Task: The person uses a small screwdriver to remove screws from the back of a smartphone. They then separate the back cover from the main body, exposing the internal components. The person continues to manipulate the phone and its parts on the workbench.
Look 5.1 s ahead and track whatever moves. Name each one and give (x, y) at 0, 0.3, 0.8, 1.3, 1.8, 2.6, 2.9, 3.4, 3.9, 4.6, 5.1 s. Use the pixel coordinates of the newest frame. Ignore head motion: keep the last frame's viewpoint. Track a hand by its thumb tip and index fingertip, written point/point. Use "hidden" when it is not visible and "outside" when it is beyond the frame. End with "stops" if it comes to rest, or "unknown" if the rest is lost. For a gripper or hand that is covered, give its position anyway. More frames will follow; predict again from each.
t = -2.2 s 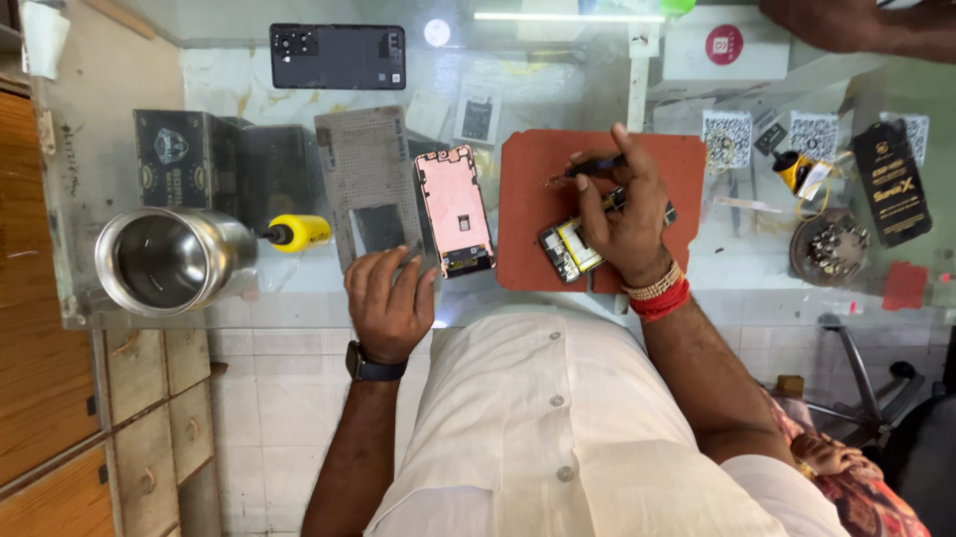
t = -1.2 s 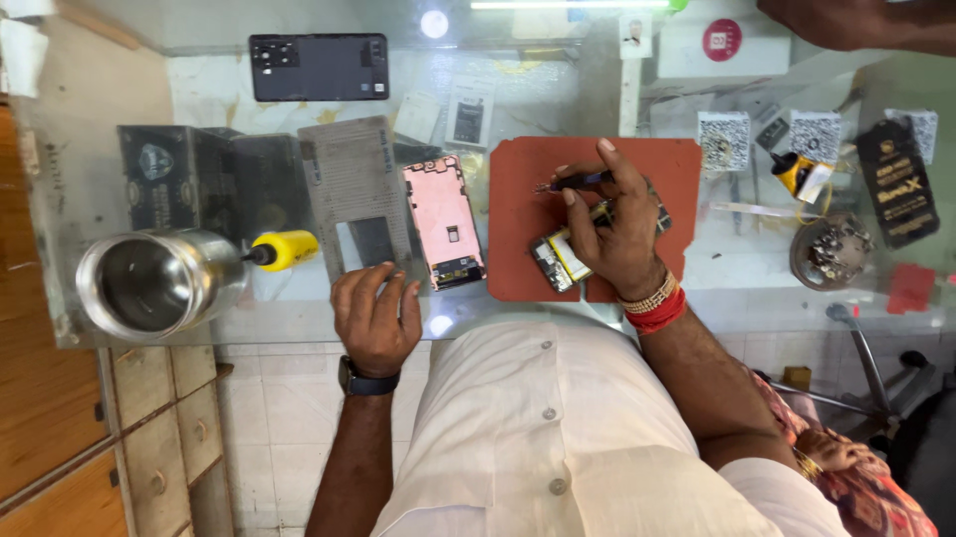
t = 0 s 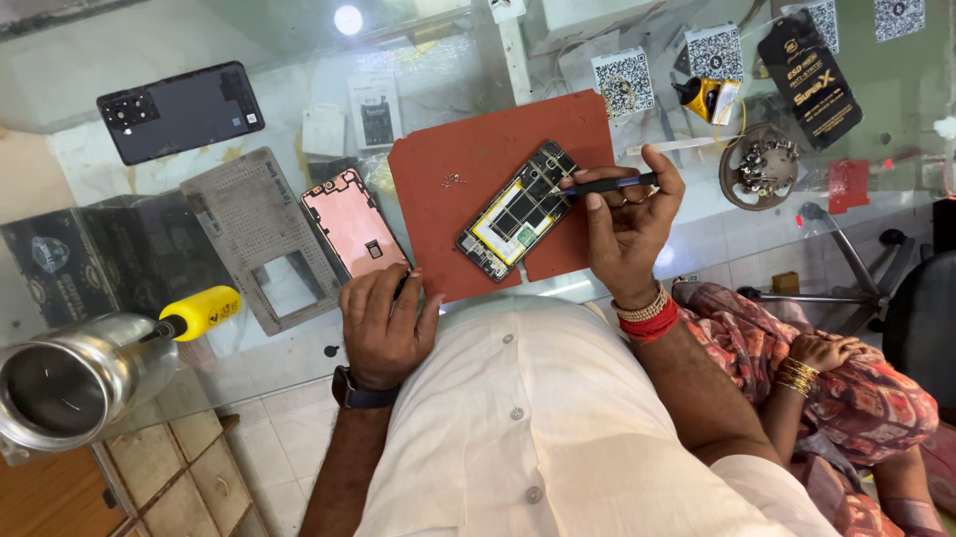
small dark screwdriver: (609, 183) (606, 184) (603, 188) (582, 196) (581, 171) (578, 177) (571, 177) (530, 152) (522, 155) (599, 158) (638, 193)
left hand: (438, 293)/(416, 274) (437, 292)/(414, 274) (434, 292)/(413, 274) (437, 290)/(415, 272) (446, 284)/(425, 265) (447, 279)/(426, 262) (451, 281)/(428, 264) (453, 280)/(432, 262) (454, 278)/(431, 262) (441, 279)/(422, 266) (429, 281)/(410, 266)
right hand: (594, 192)/(647, 147) (593, 196)/(644, 149) (590, 197)/(642, 152) (562, 199)/(567, 164) (589, 181)/(578, 151) (568, 183)/(579, 135) (562, 180)/(569, 134) (516, 164)/(541, 105) (512, 164)/(535, 108) (569, 169)/(635, 115) (613, 196)/(694, 157)

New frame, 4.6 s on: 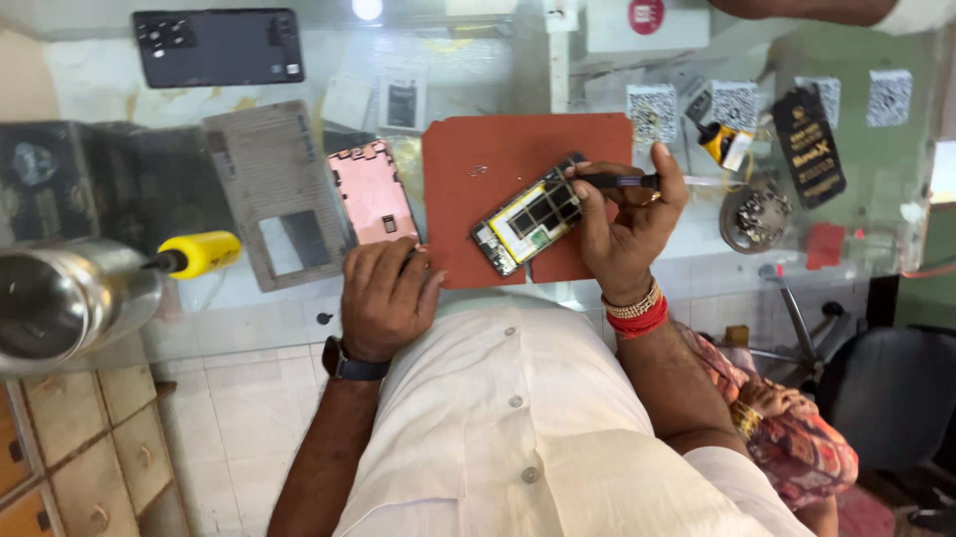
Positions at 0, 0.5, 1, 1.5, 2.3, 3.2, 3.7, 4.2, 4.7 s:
small dark screwdriver: (614, 180) (641, 220) (621, 223) (619, 222) (610, 217) (609, 225) (593, 225) (600, 224) (604, 224)
left hand: (438, 270)/(423, 253) (426, 269)/(411, 251) (425, 269)/(410, 250) (427, 271)/(411, 252) (546, 289)/(538, 257) (541, 290)/(536, 256) (491, 263)/(479, 244) (412, 271)/(388, 249) (411, 273)/(387, 248)
right hand: (582, 186)/(656, 147) (616, 220)/(699, 197) (597, 223)/(671, 197) (596, 224)/(670, 196) (588, 218)/(657, 190) (584, 224)/(652, 200) (583, 227)/(608, 190) (591, 226)/(618, 193) (590, 224)/(621, 190)

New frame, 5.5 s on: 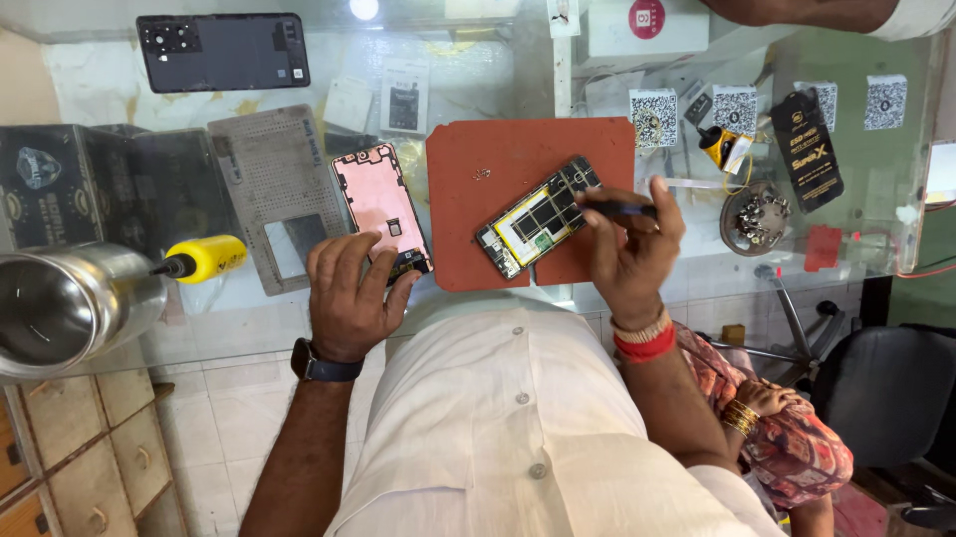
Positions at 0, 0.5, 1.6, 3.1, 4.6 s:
small dark screwdriver: (615, 207) (571, 182) (635, 182) (652, 208) hidden
left hand: (416, 271)/(391, 249) (416, 268)/(392, 248) (404, 271)/(380, 250) (389, 269)/(363, 250) (375, 268)/(352, 247)
right hand: (591, 214)/(653, 179) (553, 189)/(601, 151) (606, 187)/(688, 154) (630, 208)/(704, 186) (598, 202)/(624, 168)

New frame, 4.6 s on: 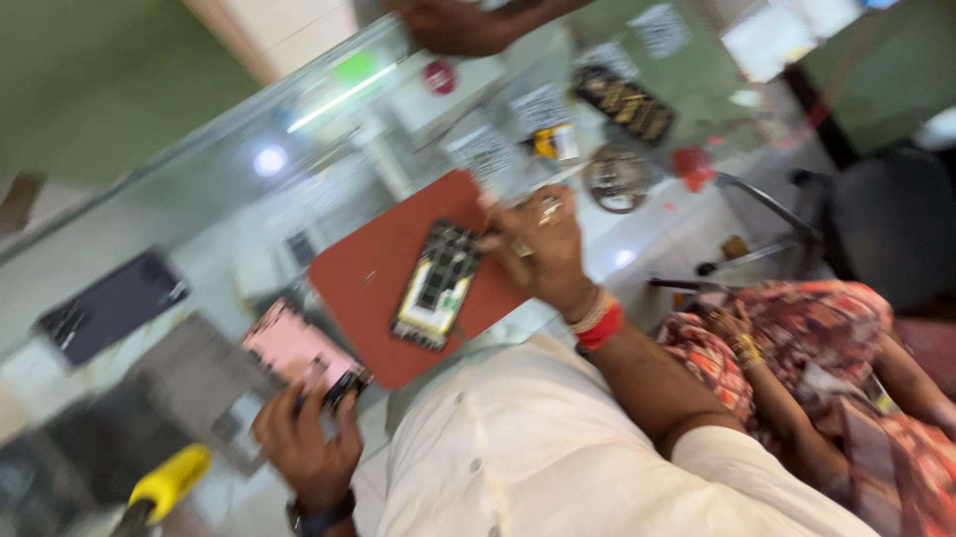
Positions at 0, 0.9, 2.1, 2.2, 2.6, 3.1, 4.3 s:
small dark screwdriver: hidden (513, 208) (426, 244) (448, 236) (544, 227) (518, 221) (471, 236)
left hand: (348, 393)/(317, 387) (374, 379)/(341, 373) (376, 375)/(344, 370) (374, 377)/(341, 373) (367, 386)/(334, 381) stops
right hand: (489, 238)/(483, 205) (504, 217)/(516, 162) (427, 254)/(425, 205) (445, 248)/(454, 194) (526, 236)/(573, 186) (502, 234)/(540, 184) (463, 242)/(462, 198)

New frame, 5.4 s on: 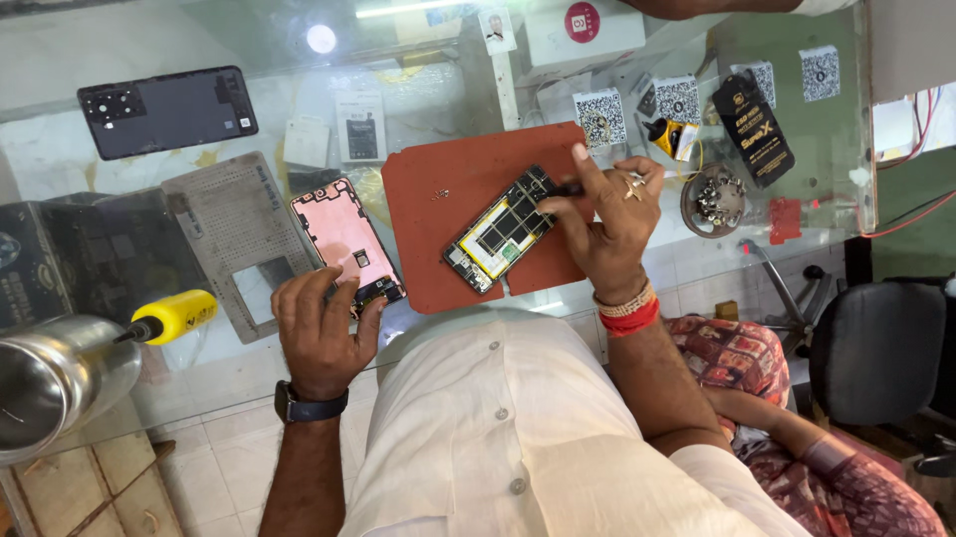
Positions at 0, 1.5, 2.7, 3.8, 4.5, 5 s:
small dark screwdriver: (566, 191) (470, 183) (600, 175) (590, 172) (574, 166) (572, 169)
left hand: (382, 297)/(353, 281) (395, 288)/(367, 271) (386, 296)/(357, 278) (411, 296)/(389, 271) (523, 242)/(521, 195) (523, 240)/(512, 199)
right hand: (544, 196)/(575, 149) (464, 191)/(477, 141) (575, 177)/(644, 140) (569, 176)/(629, 137) (557, 173)/(612, 133) (552, 174)/(608, 134)

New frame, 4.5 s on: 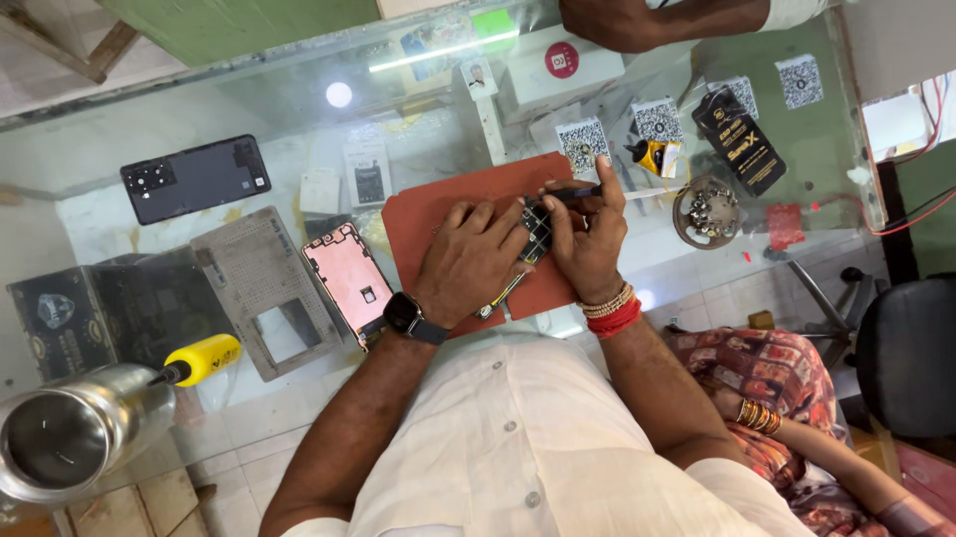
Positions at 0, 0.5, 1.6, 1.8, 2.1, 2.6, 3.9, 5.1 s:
left hand: (527, 269)/(521, 224) (527, 267)/(513, 229) (529, 273)/(521, 226) (528, 273)/(521, 226) (530, 273)/(521, 228) (530, 274)/(520, 230) (508, 318)/(481, 259) (409, 343)/(379, 322)
right hand: (554, 200)/(601, 158) (550, 202)/(597, 160) (551, 203)/(597, 167) (552, 203)/(600, 165) (552, 202)/(599, 165) (550, 203)/(595, 168) (541, 181)/(549, 147) (541, 187)/(560, 143)

